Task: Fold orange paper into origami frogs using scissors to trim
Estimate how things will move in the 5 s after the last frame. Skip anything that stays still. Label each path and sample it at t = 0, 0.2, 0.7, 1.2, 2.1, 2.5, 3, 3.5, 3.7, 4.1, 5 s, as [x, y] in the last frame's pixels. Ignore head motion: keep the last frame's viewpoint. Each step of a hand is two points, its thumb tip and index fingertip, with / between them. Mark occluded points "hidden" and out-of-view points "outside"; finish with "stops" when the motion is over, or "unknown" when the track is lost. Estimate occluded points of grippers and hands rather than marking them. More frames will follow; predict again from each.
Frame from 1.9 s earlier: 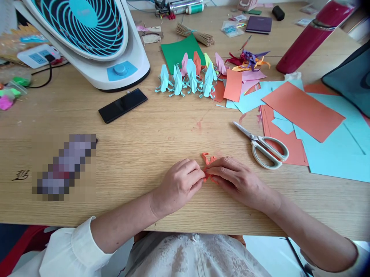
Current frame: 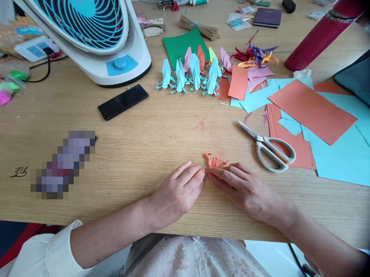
orange origami frog: [213, 165] [212, 170] [211, 168] [211, 168] [210, 168] [210, 168] [208, 186] [205, 217] [206, 219] [206, 221] [194, 219]
left hand: [198, 187]/[205, 179] [197, 189]/[206, 179] [196, 190]/[206, 180] [197, 191]/[209, 178] [198, 191]/[208, 183] [200, 191]/[209, 181] [203, 217]/[210, 199] [197, 241]/[202, 229] [200, 239]/[198, 232] [196, 244]/[200, 239] [180, 243]/[178, 226]
right hand: [223, 184]/[211, 181] [229, 180]/[216, 174] [230, 184]/[214, 182] [235, 197]/[215, 183] [233, 193]/[215, 186] [230, 194]/[212, 182] [223, 217]/[213, 202] [223, 244]/[214, 235] [225, 247]/[216, 242] [226, 243]/[216, 242] [210, 247]/[202, 219]

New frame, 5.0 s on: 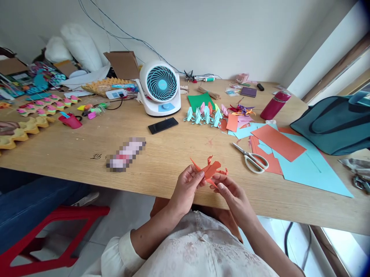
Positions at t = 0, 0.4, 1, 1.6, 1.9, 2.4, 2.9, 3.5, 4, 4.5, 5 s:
orange origami frog: [210, 172] [215, 173] [207, 177] [214, 168] [214, 168] [211, 167] [210, 166] [210, 165] [213, 168] [210, 165] [207, 165]
left hand: [206, 172]/[202, 176] [212, 178]/[207, 180] [217, 188]/[211, 188] [224, 177]/[220, 178] [223, 176]/[218, 179] [221, 175]/[219, 177] [217, 174]/[215, 178] [216, 176]/[216, 179] [222, 174]/[220, 177] [218, 172]/[219, 177] [220, 175]/[219, 178]
right hand: [218, 184]/[213, 179] [213, 182]/[211, 186] [214, 187]/[215, 190] [226, 175]/[226, 180] [226, 175]/[226, 180] [223, 175]/[224, 181] [224, 176]/[224, 180] [225, 182]/[221, 182] [229, 176]/[227, 180] [226, 179]/[223, 179] [226, 182]/[220, 186]

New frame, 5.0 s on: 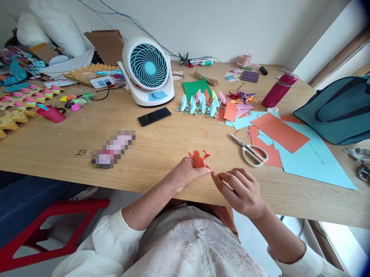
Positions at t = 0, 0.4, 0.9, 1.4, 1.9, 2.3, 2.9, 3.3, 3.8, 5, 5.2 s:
orange origami frog: [199, 160] [198, 160] [201, 161] [200, 159] [200, 158] [201, 158] [199, 154] [200, 159] [201, 160] [208, 155] [214, 159]
left hand: [212, 171]/[212, 174] [213, 168]/[208, 173] [215, 168]/[212, 172] [213, 166]/[211, 171] [216, 168]/[210, 171] [218, 170]/[210, 172] [216, 161]/[212, 168] [215, 165]/[211, 171] [218, 166]/[214, 169] [217, 162]/[212, 160] [221, 165]/[215, 158]
right hand: [219, 179]/[212, 184] [218, 182]/[212, 180] [213, 174]/[216, 180] [214, 173]/[214, 177] [217, 176]/[214, 176] [218, 179]/[209, 178] [220, 174]/[219, 177] [216, 170]/[216, 176] [219, 169]/[219, 176] [230, 162]/[223, 162] [225, 162]/[220, 163]

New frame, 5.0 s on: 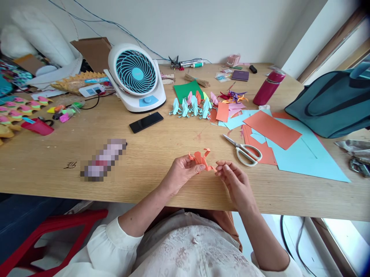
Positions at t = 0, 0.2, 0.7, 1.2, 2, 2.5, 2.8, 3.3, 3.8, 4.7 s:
orange origami frog: [200, 160] [207, 163] [216, 162] [215, 164] [216, 166] [214, 162] [213, 161] [216, 163] stops
left hand: [209, 166]/[205, 164] [214, 169]/[208, 162] [208, 171]/[207, 172] [203, 171]/[204, 173] [199, 169]/[201, 172] [196, 163]/[198, 167] [196, 166]/[199, 166] [201, 169]/[202, 171] [199, 171]/[197, 175] [201, 170]/[199, 175]
right hand: [222, 166]/[216, 166] [217, 166]/[213, 167] [213, 167]/[214, 168] [206, 171]/[210, 175] [203, 171]/[215, 181] [203, 165]/[208, 174] [203, 162]/[209, 174] [205, 168]/[208, 175] [202, 171]/[207, 180] [203, 169]/[205, 174]

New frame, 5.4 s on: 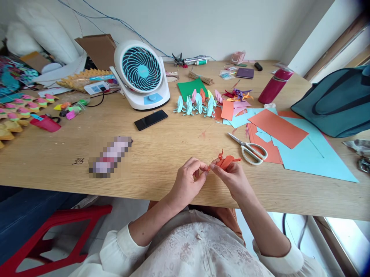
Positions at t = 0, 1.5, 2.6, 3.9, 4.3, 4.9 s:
orange origami frog: [226, 162] [231, 176] [215, 161] [200, 153] [201, 144] [195, 140]
left hand: [204, 171]/[208, 173] [213, 173]/[210, 178] [200, 167]/[196, 174] [189, 161]/[190, 160] [205, 147]/[200, 147] [199, 142]/[196, 144]
right hand: [210, 165]/[211, 170] [214, 172]/[214, 175] [207, 164]/[207, 170] [198, 155]/[205, 165] [204, 145]/[205, 148] [204, 149]/[204, 150]

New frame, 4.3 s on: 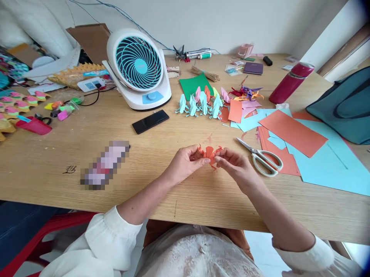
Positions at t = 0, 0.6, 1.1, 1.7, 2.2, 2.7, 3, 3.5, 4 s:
orange origami frog: [210, 155] [202, 149] [202, 148] [201, 148] [203, 150] [202, 155] stops
left hand: [215, 161]/[208, 159] [208, 152]/[203, 154] [207, 153]/[202, 153] [206, 152]/[201, 154] [205, 155]/[200, 155] [201, 161]/[195, 159] [192, 161]/[191, 154] [191, 173]/[191, 171] [190, 169]/[188, 171]
right hand: [214, 158]/[213, 160] [213, 162]/[212, 161] [211, 164]/[209, 159] [213, 163]/[210, 158] [212, 165]/[209, 160] [215, 170]/[207, 165] [218, 169]/[213, 165] [216, 169]/[212, 168] [219, 165]/[215, 166]

